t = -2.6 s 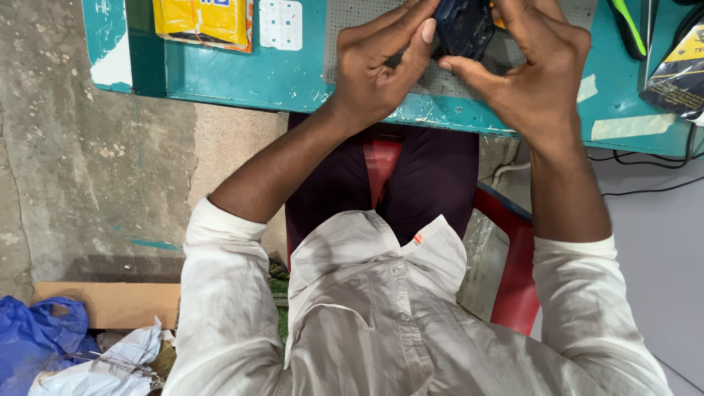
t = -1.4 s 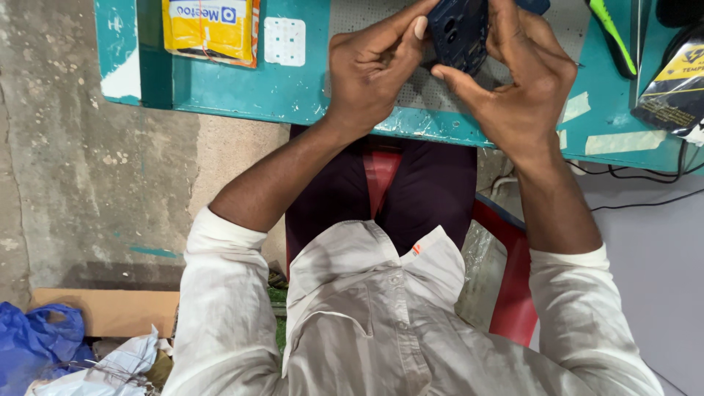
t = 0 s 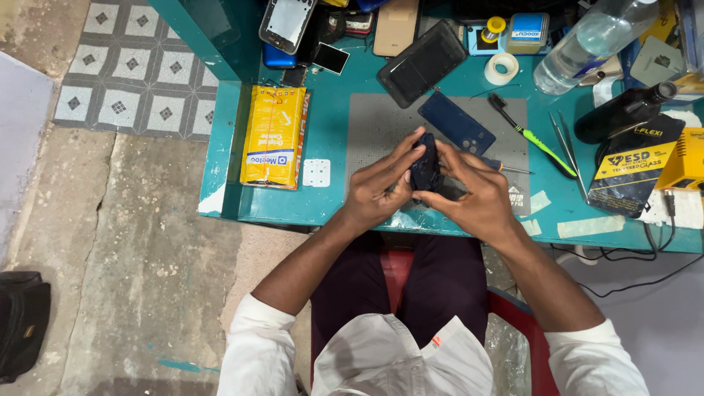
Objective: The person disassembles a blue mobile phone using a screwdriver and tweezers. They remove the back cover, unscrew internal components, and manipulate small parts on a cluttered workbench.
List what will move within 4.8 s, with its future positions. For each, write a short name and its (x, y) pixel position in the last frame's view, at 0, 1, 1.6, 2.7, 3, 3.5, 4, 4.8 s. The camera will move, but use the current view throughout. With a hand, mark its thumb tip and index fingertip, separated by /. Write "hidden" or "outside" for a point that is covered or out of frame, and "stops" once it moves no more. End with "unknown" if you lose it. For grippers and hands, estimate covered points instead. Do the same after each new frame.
dark blue keypad phone: (425, 165) (420, 163) (422, 154) (421, 150) (423, 148) (428, 148) (427, 149) (427, 158)
left hand: (412, 172)/(422, 146) (407, 164)/(417, 137) (423, 183)/(414, 131) (419, 179)/(413, 126) (415, 175)/(415, 127) (412, 169)/(419, 132) (416, 176)/(416, 133) (426, 193)/(417, 130)
right hand: (418, 196)/(438, 140) (409, 190)/(430, 139) (419, 180)/(435, 134) (414, 183)/(433, 138) (413, 182)/(435, 138) (415, 172)/(440, 133) (414, 178)/(441, 135) (419, 190)/(436, 138)

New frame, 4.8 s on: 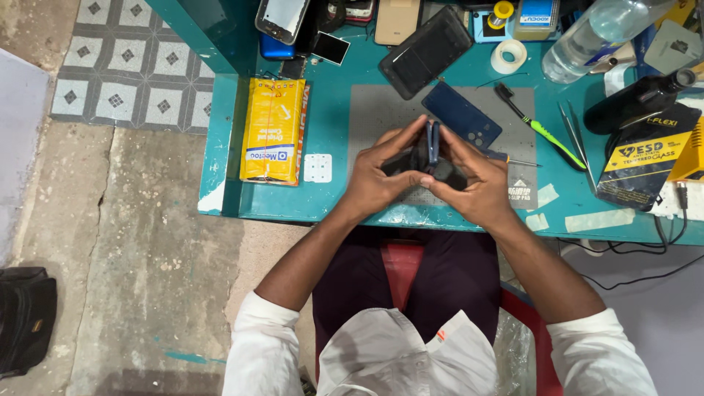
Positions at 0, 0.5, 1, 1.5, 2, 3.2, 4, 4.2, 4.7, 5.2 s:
dark blue keypad phone: (432, 147) (429, 147) (431, 145) (423, 147) (428, 153) (418, 147) (416, 144) (415, 145) (415, 147) (418, 150)
left hand: (431, 183)/(423, 118) (428, 184)/(422, 126) (429, 180)/(419, 126) (424, 175)/(412, 126) (433, 184)/(416, 127) (425, 175)/(400, 123) (423, 175)/(400, 120) (419, 174)/(401, 119) (418, 177)/(402, 122) (420, 176)/(406, 127)
right hand: (424, 180)/(442, 126) (425, 183)/(440, 131) (427, 178)/(440, 127) (420, 190)/(430, 127) (422, 186)/(431, 129) (422, 183)/(421, 145) (421, 183)/(426, 142) (418, 186)/(429, 139) (417, 189)/(429, 141) (419, 181)/(433, 135)

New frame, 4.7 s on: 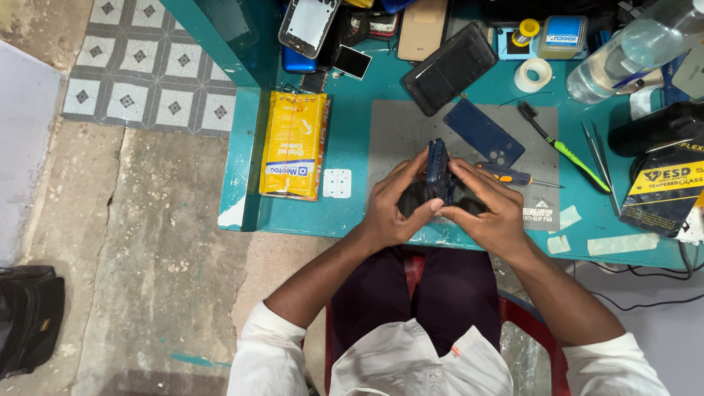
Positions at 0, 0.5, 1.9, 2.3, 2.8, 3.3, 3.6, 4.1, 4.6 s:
dark blue keypad phone: (438, 172) (441, 175) (454, 167) (453, 172) (429, 157) (434, 165) (434, 166) (437, 173) (441, 190)
left hand: (441, 204)/(427, 147) (443, 203)/(430, 152) (427, 176)/(428, 146) (419, 162)/(433, 167) (403, 158)/(421, 143) (415, 171)/(425, 155) (417, 171)/(426, 156) (422, 181)/(426, 157) (436, 206)/(432, 157)
right hand: (437, 213)/(452, 166) (440, 205)/(458, 162) (462, 188)/(445, 171) (485, 190)/(442, 177) (471, 166)/(460, 156) (433, 199)/(449, 157) (432, 203)/(450, 162) (431, 208)/(451, 168) (443, 207)/(449, 155)

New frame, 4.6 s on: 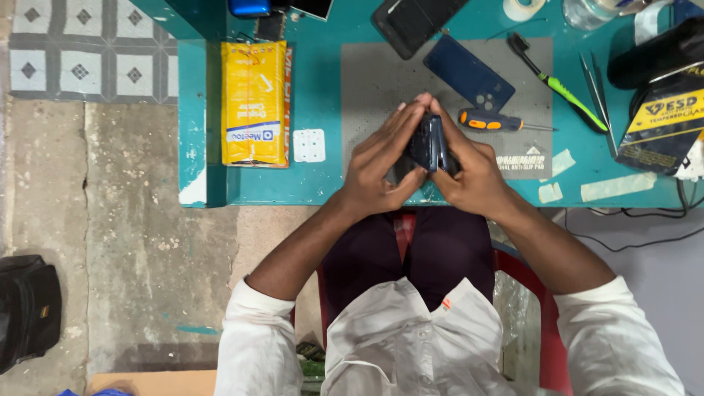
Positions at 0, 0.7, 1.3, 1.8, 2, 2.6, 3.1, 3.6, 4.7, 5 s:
dark blue keypad phone: (430, 143) (435, 133) (431, 130) (441, 151) (439, 156) (426, 149) (431, 156) (427, 163) (435, 166) (437, 167)
metal tweezers: (597, 103) (597, 103) (597, 103) (597, 103) (597, 103) (597, 103) (601, 121) (605, 139) (561, 203) (558, 202)
orange and dark grey screwdriver: (506, 123) (506, 123) (506, 123) (496, 123) (497, 122) (494, 134) stops
left hand: (425, 163)/(416, 106) (440, 157)/(414, 110) (436, 156)/(413, 111) (435, 163)/(428, 130) (434, 164)/(425, 136) (430, 160)/(415, 127) (431, 162)/(422, 128) (429, 170)/(423, 136) (429, 167)/(433, 140) (428, 167)/(435, 141)
right hand: (434, 161)/(438, 101) (428, 163)/(421, 160) (443, 152)/(452, 145) (480, 140)/(486, 111) (487, 134)/(493, 107) (643, 119)/(641, 118) (596, 113)/(593, 108) (623, 132)/(607, 122) (504, 212)/(542, 195) (496, 207)/(533, 192)

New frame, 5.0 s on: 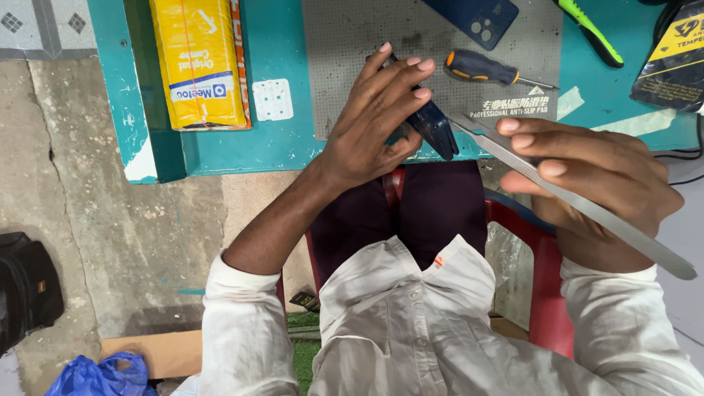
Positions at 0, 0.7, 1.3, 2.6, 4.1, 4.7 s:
dark blue keypad phone: (430, 122) (427, 119) (423, 101) (422, 109) (419, 120) (426, 120)
metal tweezers: (570, 197) (554, 199) (504, 179) (563, 119) (565, 97) (613, 78)
left hand: (421, 120)/(425, 92) (419, 118)/(421, 88) (425, 114)/(410, 69) (421, 114)/(411, 75) (425, 131)/(417, 83) (429, 135)/(424, 81)
right hand: (496, 176)/(541, 160) (491, 183)/(532, 171) (472, 157)/(481, 159) (513, 124)/(528, 99) (496, 102)/(513, 90) (520, 108)/(534, 75)

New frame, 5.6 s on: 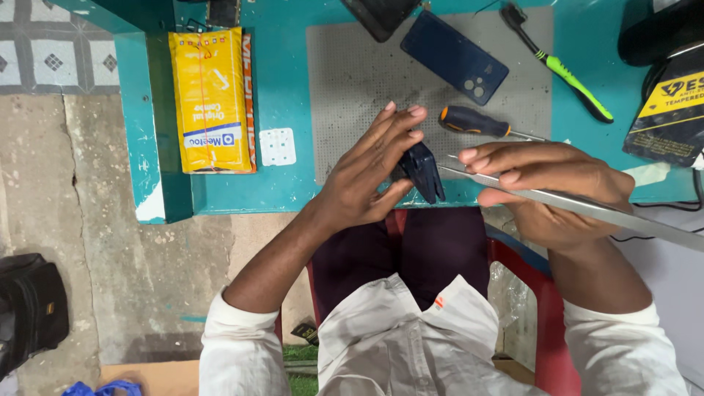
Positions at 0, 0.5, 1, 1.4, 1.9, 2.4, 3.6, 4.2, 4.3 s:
metal tweezers: (572, 204) (534, 245) (476, 254) (480, 230) (513, 245) (558, 219) (515, 243) (507, 238) (531, 237)
left hand: (415, 183)/(419, 132) (417, 180)/(421, 133) (423, 182)/(413, 139) (424, 189)/(429, 160) (420, 180)/(413, 136) (417, 175)/(413, 125) (416, 167)/(412, 126) stops
right hand: (479, 187)/(511, 169) (465, 209)/(473, 199) (442, 210)/(449, 217) (441, 198)/(449, 199) (451, 210)/(465, 200) (471, 179)/(490, 177) (453, 206)/(462, 199) (450, 195)/(460, 198) (463, 193)/(467, 192)

